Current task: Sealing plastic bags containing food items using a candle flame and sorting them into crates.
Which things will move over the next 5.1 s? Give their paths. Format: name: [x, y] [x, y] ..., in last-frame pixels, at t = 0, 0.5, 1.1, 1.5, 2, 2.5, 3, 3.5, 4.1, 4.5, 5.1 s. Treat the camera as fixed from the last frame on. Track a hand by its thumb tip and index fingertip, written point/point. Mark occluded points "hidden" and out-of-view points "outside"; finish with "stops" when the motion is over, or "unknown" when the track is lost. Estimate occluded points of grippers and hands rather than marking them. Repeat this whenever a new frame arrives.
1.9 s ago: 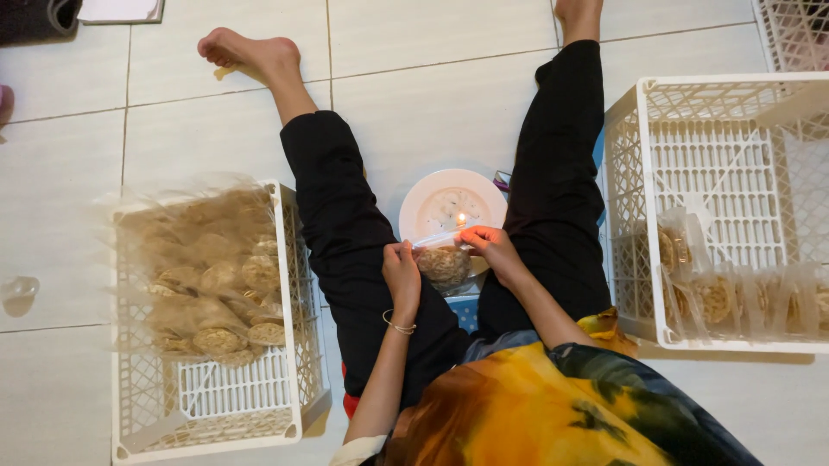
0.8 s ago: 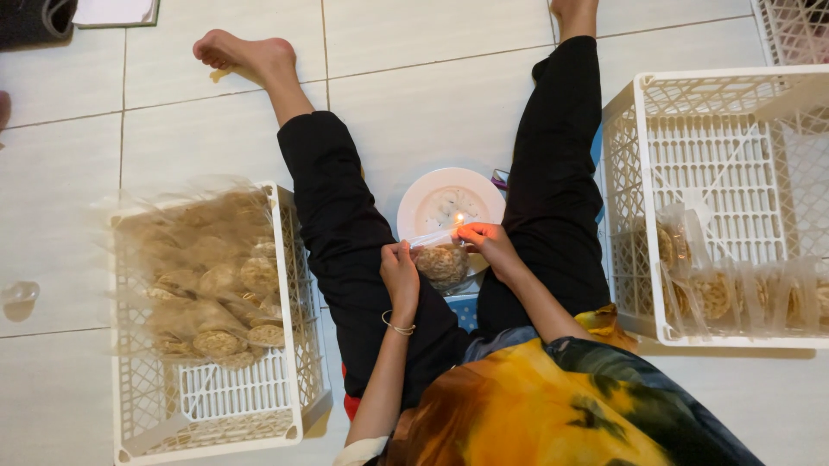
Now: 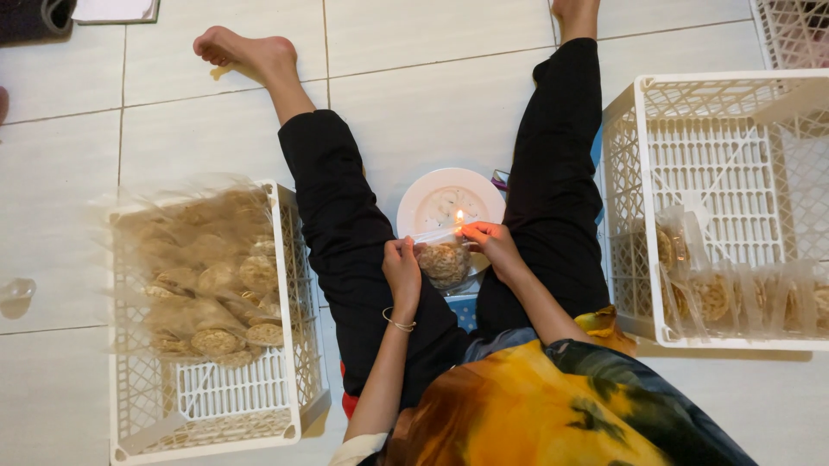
clear plastic bag of round crackers: [442, 259] [445, 259] [446, 261] [450, 261] [460, 268] stops
left hand: [408, 238]/[413, 244] [409, 236]/[415, 243] [413, 234]/[419, 241] [414, 236]/[409, 231] [452, 240]/[447, 237] [453, 239]/[448, 243] [457, 242]/[451, 245] stops
right hand: [461, 228]/[457, 233] [464, 228]/[460, 233] [468, 225]/[463, 232] [468, 230]/[464, 235] [465, 241]/[462, 243] [466, 242]/[463, 241] [456, 247]/[459, 239] [455, 248]/[459, 235] [454, 245]/[460, 237] [458, 244]/[461, 229] [464, 242]/[466, 231]

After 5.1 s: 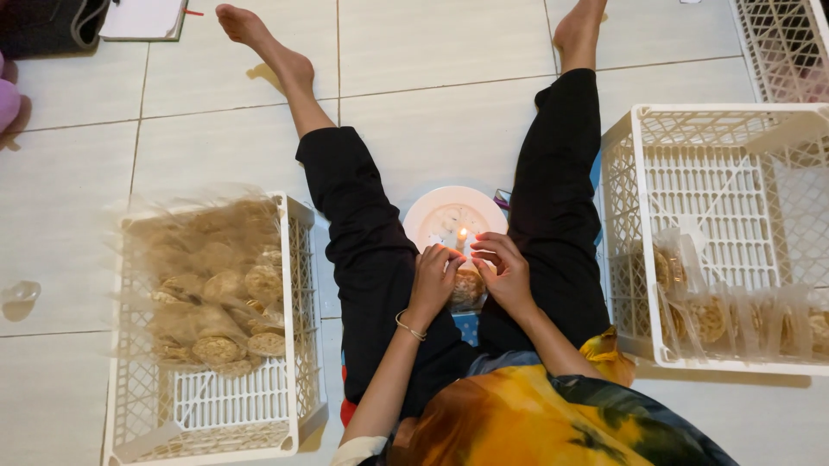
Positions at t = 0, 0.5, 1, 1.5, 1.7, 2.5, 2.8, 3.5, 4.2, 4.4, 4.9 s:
left hand: [468, 259]/[460, 262] [467, 258]/[460, 262] [466, 257]/[460, 261] [466, 258]/[460, 263] [466, 258]/[460, 263] [464, 257]/[459, 261] [464, 256]/[458, 260] [462, 255]/[457, 260] [458, 251]/[446, 232] [449, 248]/[440, 233] [448, 246]/[444, 238]
right hand: [470, 255]/[472, 244] [472, 254]/[475, 245] [474, 255]/[476, 247] [471, 255]/[474, 253] [472, 255]/[474, 255] [475, 254]/[479, 254] [476, 254]/[479, 254] [469, 260]/[466, 260] [479, 251]/[471, 257] [484, 247]/[475, 252] [491, 243]/[481, 249]

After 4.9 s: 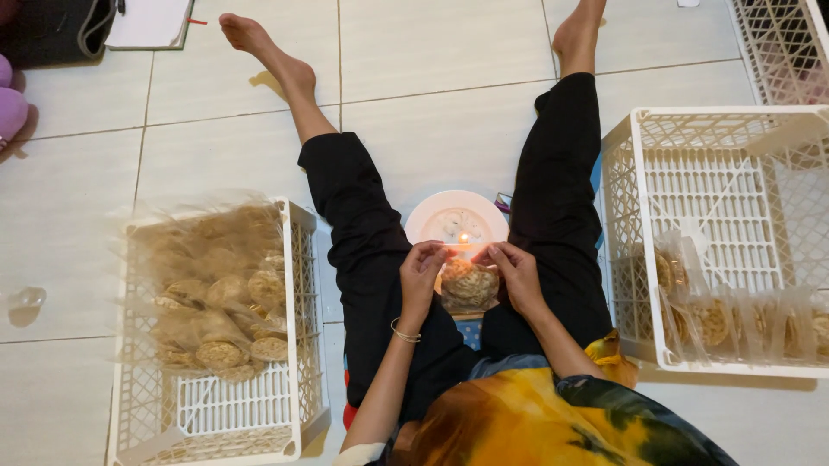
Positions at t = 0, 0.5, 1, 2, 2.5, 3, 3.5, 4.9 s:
left hand: [447, 249]/[443, 241] [443, 248]/[447, 254] [437, 244]/[440, 253] [435, 245]/[437, 251] [433, 249]/[436, 259] [423, 249]/[429, 261] stops
right hand: [490, 246]/[480, 252] [494, 250]/[487, 252] [490, 250]/[482, 254] [489, 251]/[482, 255] [488, 248]/[482, 253] [478, 246]/[474, 253] stops

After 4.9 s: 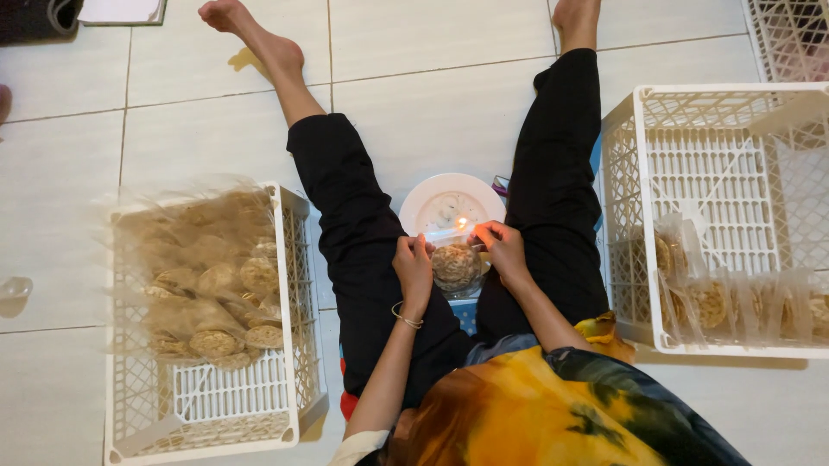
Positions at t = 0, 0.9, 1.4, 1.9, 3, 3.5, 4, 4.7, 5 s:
clear plastic bag of round crackers: [456, 261] [459, 264] [458, 265] [459, 269] [468, 272] stops
left hand: [417, 235]/[425, 246] [428, 234]/[431, 245] [427, 235]/[431, 248] [425, 240]/[419, 229] [468, 253]/[460, 252] stops
right hand: [474, 229]/[471, 233] [483, 232]/[478, 237] [484, 233]/[480, 233] [476, 237]/[474, 238] [476, 245]/[478, 236] [472, 248]/[474, 239] [471, 252]/[473, 241] [467, 254]/[470, 245] [465, 256]/[467, 244]

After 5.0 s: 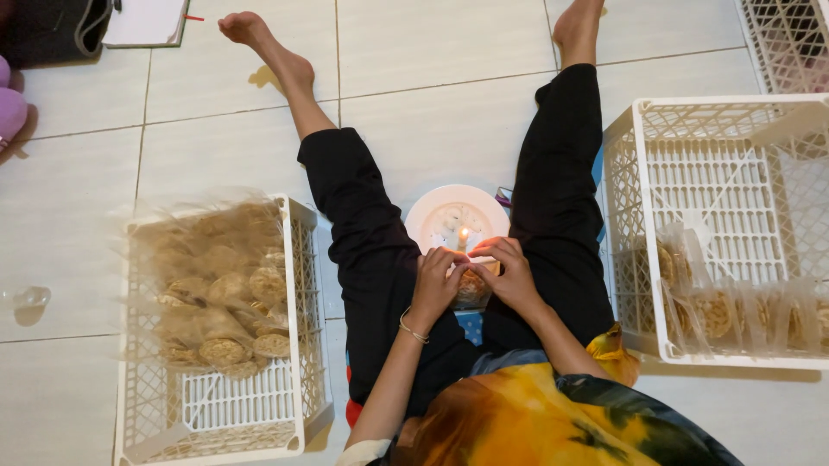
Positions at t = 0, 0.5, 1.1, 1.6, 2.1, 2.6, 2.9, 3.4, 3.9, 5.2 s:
left hand: [473, 267]/[469, 265] [474, 268]/[468, 264] [466, 264]/[464, 261] [468, 266]/[465, 265] [468, 269]/[463, 255] [458, 261]/[455, 261] [456, 261]/[453, 263] [449, 255]/[448, 257] [437, 249]/[437, 253] [440, 247]/[439, 255]
right hand: [467, 267]/[470, 256] [473, 262]/[476, 259] [474, 258]/[478, 259] [475, 260]/[472, 255] [481, 258]/[479, 252] [474, 265]/[475, 251] [474, 268]/[476, 262] [472, 270]/[476, 266] [475, 263]/[477, 263] [487, 246]/[484, 253]

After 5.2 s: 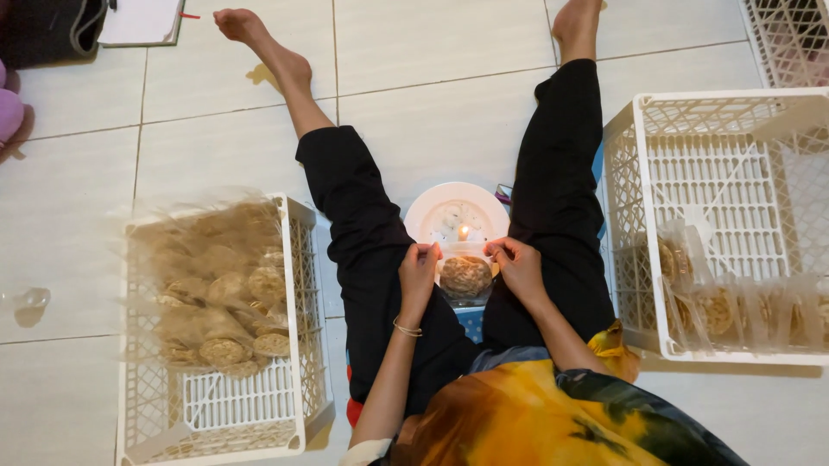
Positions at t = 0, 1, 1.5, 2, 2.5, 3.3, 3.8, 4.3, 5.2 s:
right hand: [486, 243]/[484, 250] [484, 232]/[478, 241] [484, 232]/[478, 240] [488, 231]/[481, 240] [491, 232]/[485, 240] [474, 245]/[475, 241] [472, 243]/[470, 243] [469, 252]/[471, 242] [474, 253]/[474, 226]

